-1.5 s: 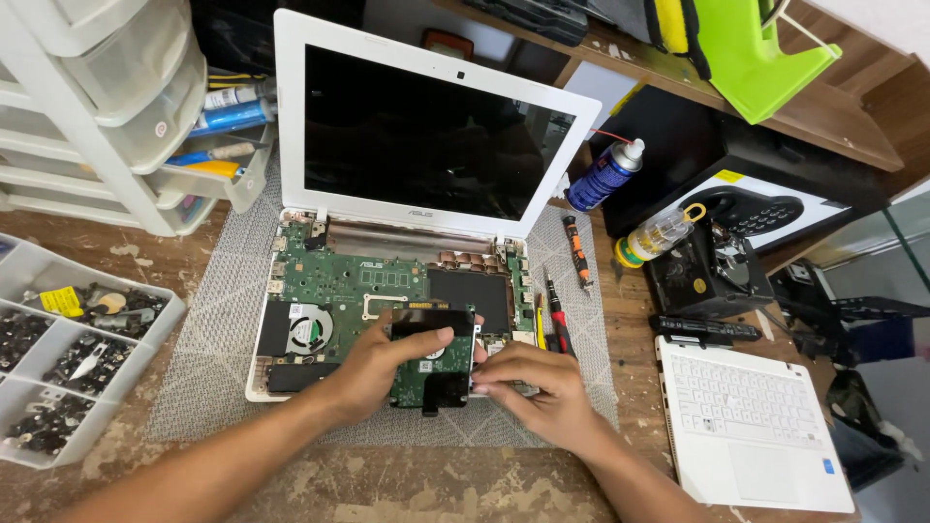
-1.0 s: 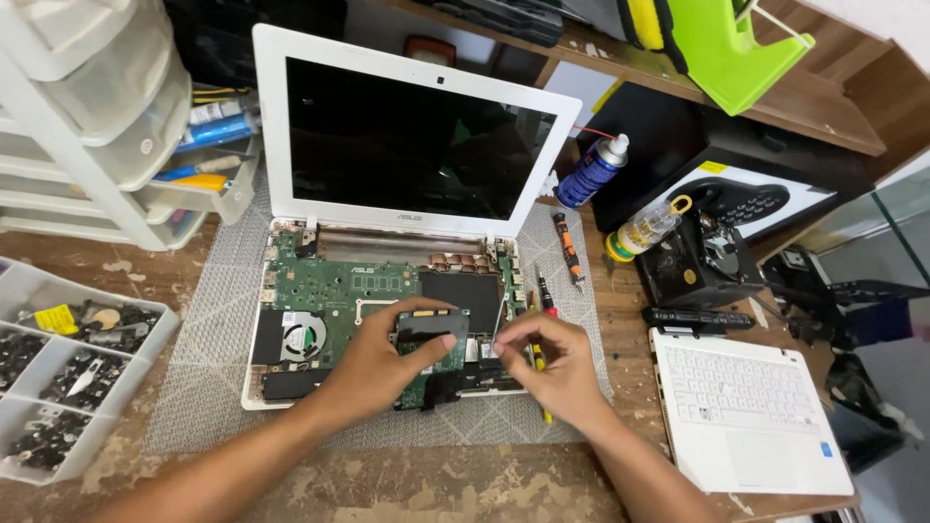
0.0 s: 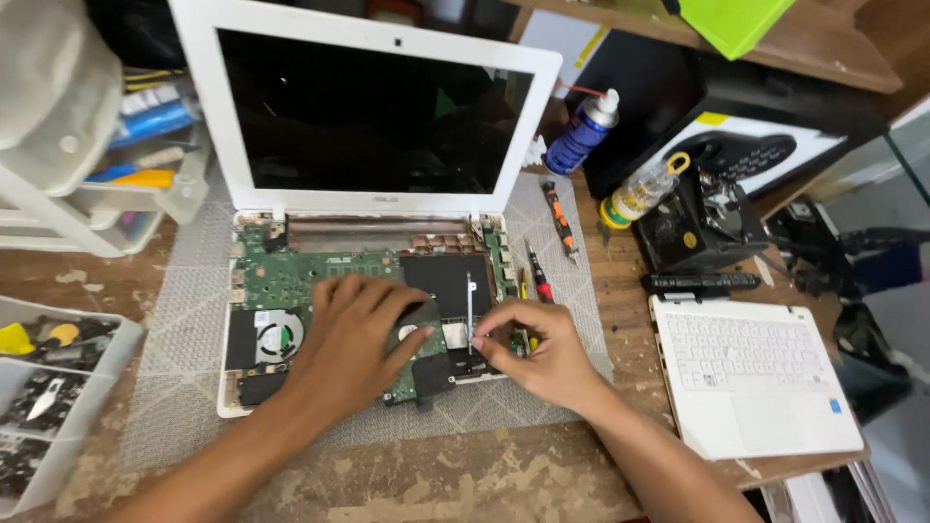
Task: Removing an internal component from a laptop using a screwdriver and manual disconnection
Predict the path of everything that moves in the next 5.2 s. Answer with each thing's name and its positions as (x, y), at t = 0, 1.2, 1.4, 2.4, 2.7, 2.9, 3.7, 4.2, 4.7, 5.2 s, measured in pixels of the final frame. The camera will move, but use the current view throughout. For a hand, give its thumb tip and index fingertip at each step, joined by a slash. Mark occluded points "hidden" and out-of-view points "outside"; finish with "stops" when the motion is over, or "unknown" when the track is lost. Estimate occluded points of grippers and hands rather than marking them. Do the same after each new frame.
thin silver metal bracket: (471, 311) (441, 348) (440, 346) (439, 345) (439, 348) (440, 347) (457, 345) (441, 331) (436, 319) (434, 330)
yellow-handled brush: (529, 327) (529, 327) (529, 327) (541, 380) (541, 388) (537, 375) hidden hidden (374, 354) (412, 273)
left hand: (426, 331)/(424, 299) (446, 358)/(454, 316) (444, 357)/(453, 310) (444, 357)/(454, 316) (443, 357)/(455, 320) (444, 357)/(452, 327) (444, 355)/(463, 345) (431, 347)/(448, 345) (428, 332)/(444, 320) (436, 347)/(451, 297)
right hand: (477, 344)/(475, 336) (520, 300)/(512, 291) (530, 300)/(521, 279) (524, 322)/(522, 311) (529, 333)/(525, 319) (531, 336)/(523, 322) (479, 352)/(475, 345) (469, 332)/(470, 335) (455, 298)/(459, 295) (458, 299)/(456, 280)

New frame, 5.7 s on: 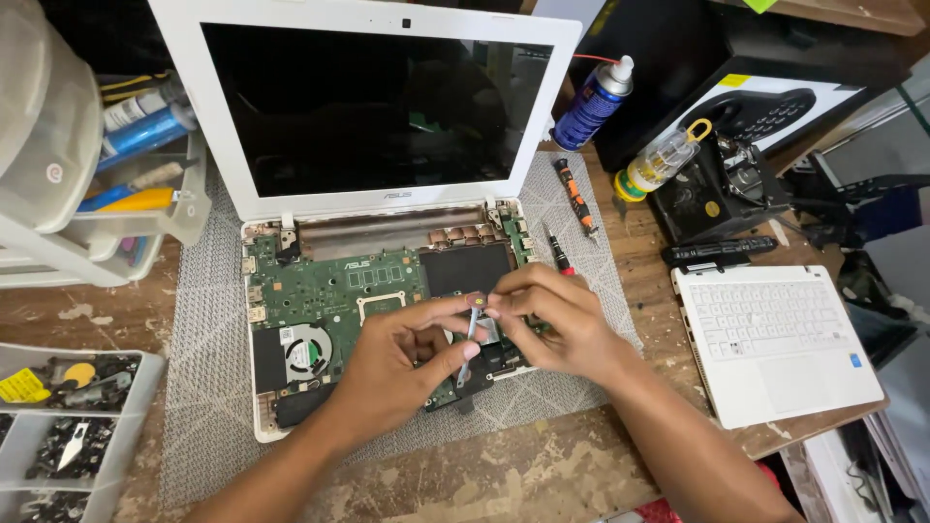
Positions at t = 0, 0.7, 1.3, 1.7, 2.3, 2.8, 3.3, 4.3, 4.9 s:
thin silver metal bracket: (468, 346) (481, 339) (482, 344) (479, 346) (475, 339) (481, 352) (482, 357) (466, 325) (477, 345)
yellow-handled brush: (529, 318) (531, 310) (527, 316) (528, 315) (526, 331) (531, 317) (531, 322) (532, 363) (529, 333)
left hand: (475, 350)/(483, 299) (491, 398)/(479, 285) (492, 405)/(484, 291) (490, 402)/(480, 291) (487, 397)/(472, 288) (491, 408)/(482, 302) (492, 411)/(484, 306) (488, 381)/(455, 280) (488, 404)/(467, 292)
right hand: (492, 311)/(500, 311) (496, 303)/(504, 306) (492, 303)/(485, 291) (499, 312)/(479, 301) (500, 333)/(490, 332) (505, 316)/(495, 315) (505, 321)/(497, 322) (514, 364)/(504, 373) (502, 337)/(492, 338)

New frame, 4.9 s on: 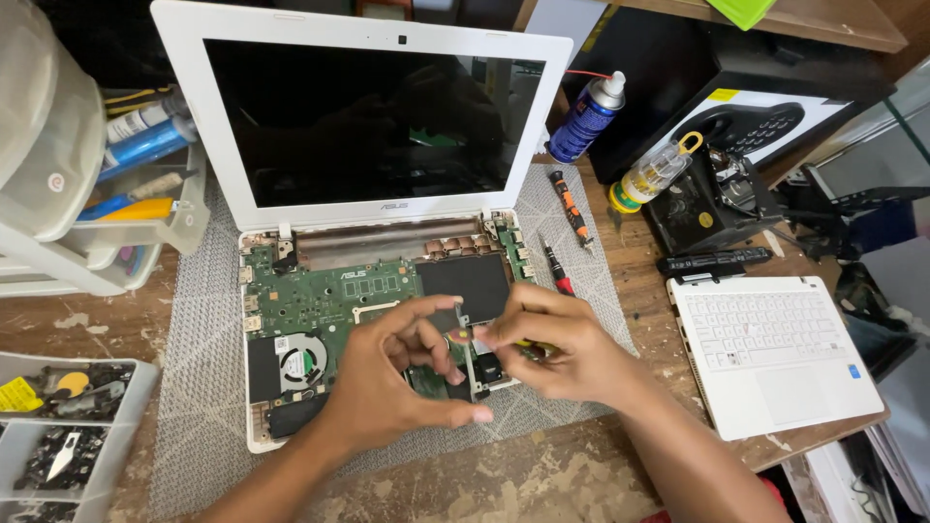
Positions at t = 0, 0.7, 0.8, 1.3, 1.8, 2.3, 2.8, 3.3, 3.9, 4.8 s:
thin silver metal bracket: (469, 354) (468, 363) (468, 362) (460, 354) (470, 373) (469, 366) (467, 353) (460, 342) (467, 349) (433, 325)
yellow-handled brush: (522, 343) (530, 334) (530, 333) (525, 326) (520, 342) (522, 334) (514, 343) (519, 369) (524, 358) (500, 355)
left hand: (479, 414)/(459, 302) (478, 419)/(474, 310) (478, 419)/(473, 310) (467, 409)/(462, 302) (475, 428)/(476, 318) (477, 419)/(473, 313) (479, 410)/(463, 309) (475, 401)/(450, 299) (480, 403)/(456, 301) (477, 360)/(404, 302)
right hand: (494, 348)/(485, 348) (489, 330)/(491, 325) (490, 328)/(496, 327) (491, 323)/(493, 322) (486, 337)/(490, 337) (491, 330)/(486, 321) (483, 340)/(481, 338) (486, 373)/(493, 374) (497, 358)/(493, 365) (482, 356)/(475, 355)

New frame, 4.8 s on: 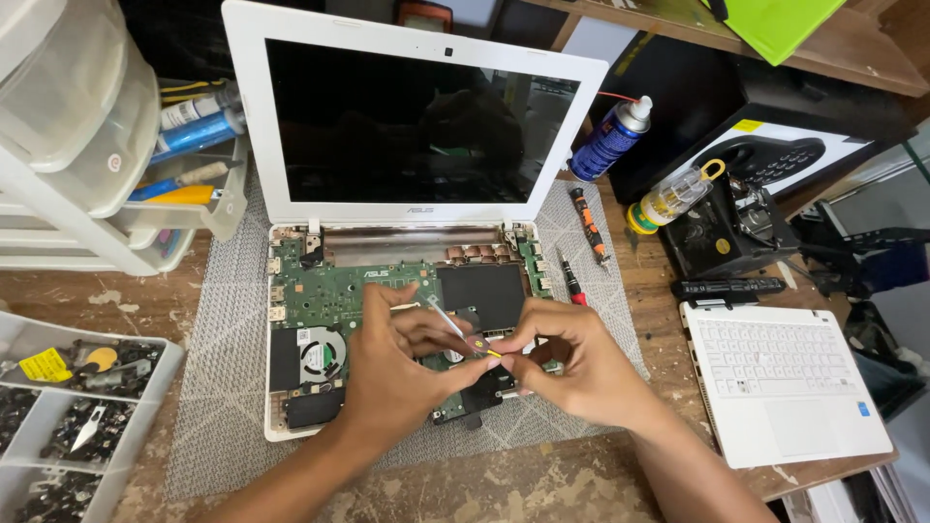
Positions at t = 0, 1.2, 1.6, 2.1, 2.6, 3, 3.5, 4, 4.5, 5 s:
thin silver metal bracket: (455, 327) (470, 344) (474, 345) (482, 350) (486, 353) (488, 358) (477, 338) (467, 329) stops
yellow-handled brush: (519, 362) (512, 370) (509, 364) (512, 349) (524, 345) (532, 336) (533, 348) (537, 361) stops
left hand: (496, 365)/(428, 302) (499, 392)/(456, 314) (500, 393)/(463, 317) (505, 409)/(465, 327) (507, 421)/(478, 316) (504, 425)/(480, 314) (494, 400)/(468, 297) (492, 388)/(456, 294) (493, 381)/(451, 291) (488, 391)/(448, 286)
right hand: (501, 361)/(495, 359) (489, 354)/(494, 357) (488, 352)/(490, 348) (492, 341)/(493, 336) (514, 324)/(506, 309) (507, 328)/(497, 315) (503, 339)/(492, 327) (507, 355)/(495, 345) (511, 363)/(500, 356) (520, 364)/(516, 358)

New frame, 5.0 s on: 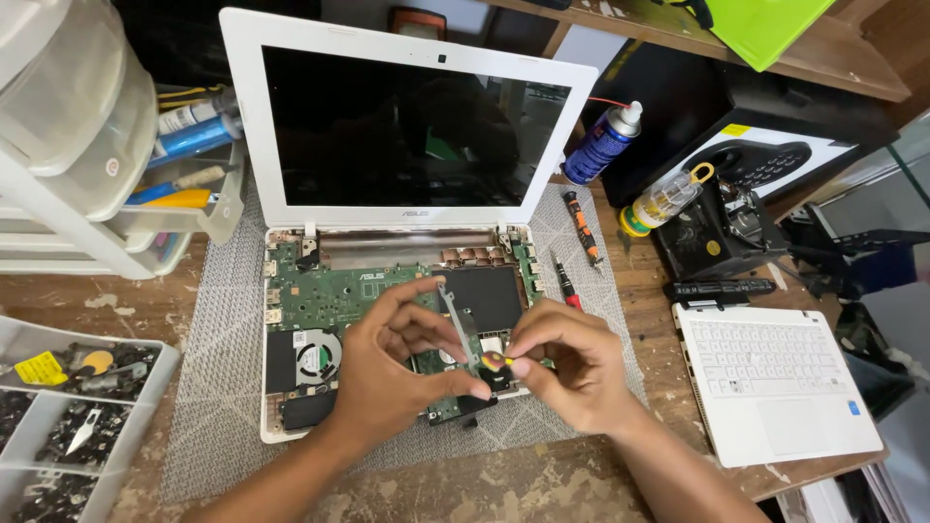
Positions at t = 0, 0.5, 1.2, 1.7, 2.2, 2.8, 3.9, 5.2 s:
yellow-handled brush: (529, 363) (528, 395) (527, 391) (523, 377) (532, 379) (536, 397) (534, 399) (526, 372)
left hand: (482, 390)/(443, 287) (480, 399)/(441, 294) (491, 395)/(446, 309) (489, 384)/(451, 289) (487, 395)/(450, 289) (480, 395)/(448, 300) (480, 387)/(442, 292) (489, 388)/(447, 288)
right hand: (514, 364)/(510, 358) (499, 392)/(503, 389) (497, 386)/(504, 384) (501, 369)/(499, 360) (508, 374)/(511, 368) (509, 396)/(526, 404) (506, 392)/(521, 397) (500, 369)/(511, 367)

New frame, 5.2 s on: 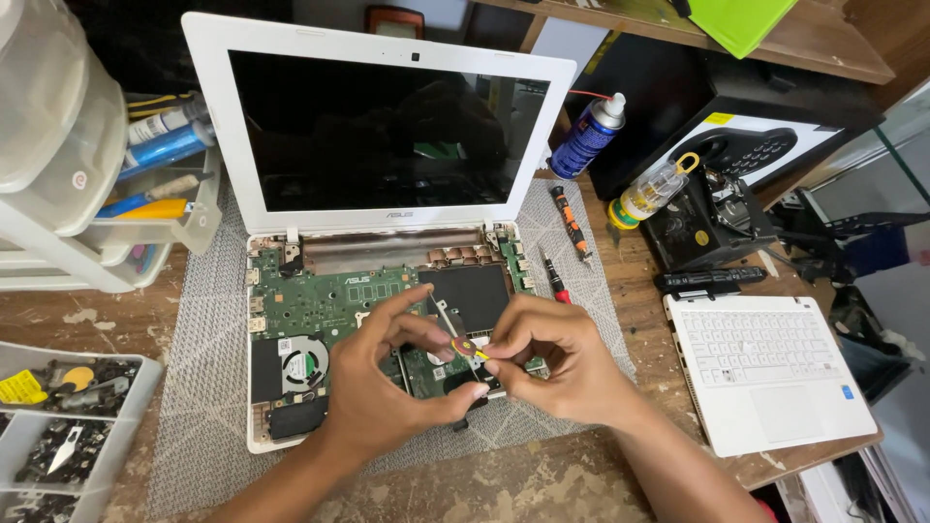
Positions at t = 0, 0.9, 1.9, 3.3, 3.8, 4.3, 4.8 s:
thin silver metal bracket: (453, 334) (477, 368) (465, 365) (463, 364) (459, 353) (449, 331) (450, 326)
yellow-handled brush: (511, 370) (513, 351) (510, 342) (510, 342) (509, 345) (510, 370) (525, 381)
left hand: (475, 388)/(429, 289) (487, 432)/(466, 314) (468, 422)/(466, 311) (462, 418)/(468, 318) (462, 400)/(463, 307) (461, 380)/(442, 288) (467, 377)/(421, 277)
right hand: (485, 369)/(496, 366) (484, 345)/(490, 344) (491, 337)/(492, 338) (481, 336)/(488, 338) (483, 347)/(482, 346) (479, 374)/(486, 376) (499, 366)/(503, 362)

